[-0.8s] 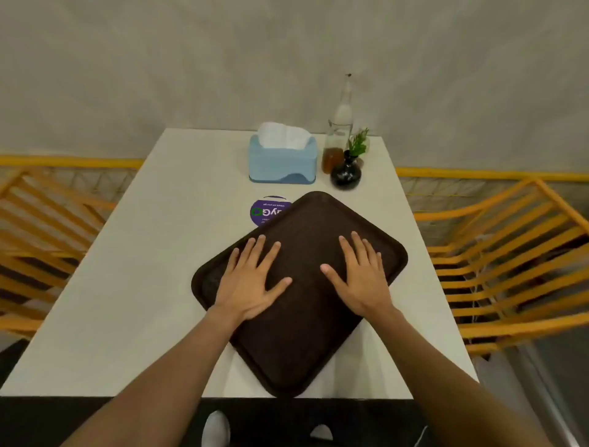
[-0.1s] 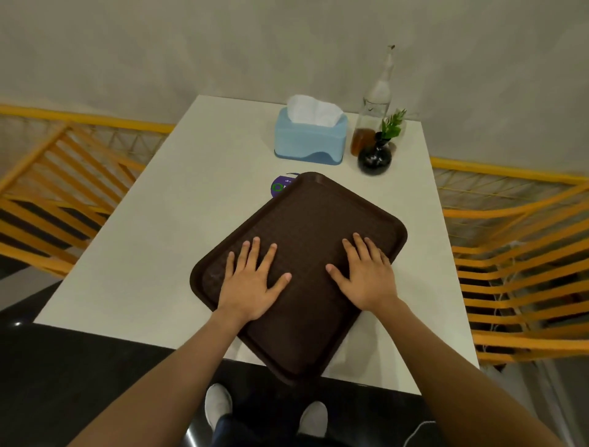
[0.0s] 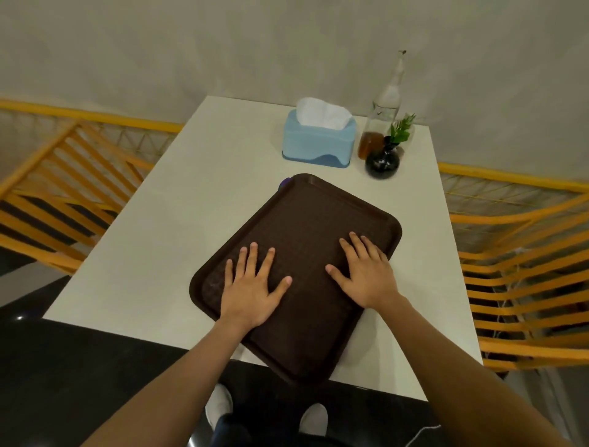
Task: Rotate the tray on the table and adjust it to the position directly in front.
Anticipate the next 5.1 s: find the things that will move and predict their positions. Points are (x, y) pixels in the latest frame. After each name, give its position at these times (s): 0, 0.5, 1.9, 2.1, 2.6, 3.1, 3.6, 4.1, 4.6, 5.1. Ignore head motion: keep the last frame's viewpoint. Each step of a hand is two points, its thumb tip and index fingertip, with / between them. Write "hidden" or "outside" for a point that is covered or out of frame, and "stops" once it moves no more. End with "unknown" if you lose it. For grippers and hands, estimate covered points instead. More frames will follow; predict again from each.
dark brown plastic tray: (298, 270) (266, 257) (237, 233) (227, 229) (198, 226) (203, 224) (201, 223) (200, 223) (198, 225) (194, 225)
left hand: (288, 276)/(270, 246) (254, 269)/(235, 239) (170, 227)/(164, 209) (161, 222)/(156, 204) (133, 210)/(134, 189) (139, 205)/(141, 186) (137, 206)/(137, 185) (134, 206)/(136, 186) (137, 205)/(138, 186) (171, 194)/(170, 172)
right hand: (329, 263)/(343, 240) (293, 235)/(299, 213) (290, 225)/(300, 209) (278, 223)/(290, 208) (245, 232)/(259, 215) (249, 230)/(265, 214) (247, 230)/(263, 212) (246, 230)/(262, 213) (245, 231)/(260, 213) (257, 215)/(281, 200)

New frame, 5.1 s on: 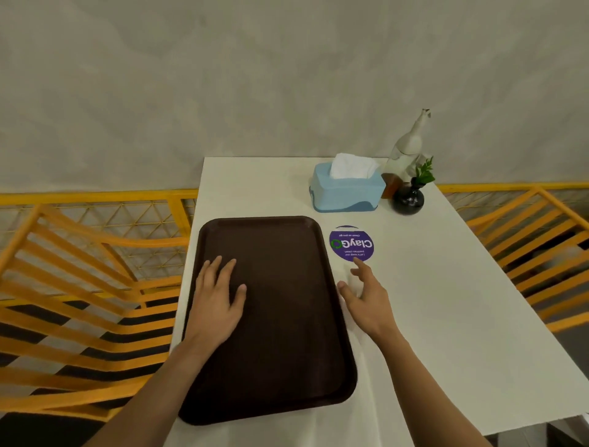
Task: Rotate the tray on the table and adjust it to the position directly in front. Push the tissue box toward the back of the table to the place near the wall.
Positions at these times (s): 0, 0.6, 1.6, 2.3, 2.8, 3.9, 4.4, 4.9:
dark brown plastic tray: (266, 310) (256, 276) stops
light blue tissue box: (347, 186) (347, 186) (347, 188) (340, 176) (278, 169) (235, 179) (237, 171) (235, 162)
left hand: (242, 283)/(230, 258) (349, 219)/(330, 192) (342, 203)/(321, 192) (335, 190)/(315, 175) (266, 185)/(247, 167) (221, 192)/(205, 176) (221, 188)/(203, 173) (217, 181)/(204, 168)
right hand: (340, 282)/(355, 260) (381, 208)/(391, 188) (366, 207)/(377, 187) (360, 195)/(371, 176) (297, 188)/(312, 168) (249, 193)/(267, 173) (249, 187)/(262, 173) (251, 174)/(260, 165)

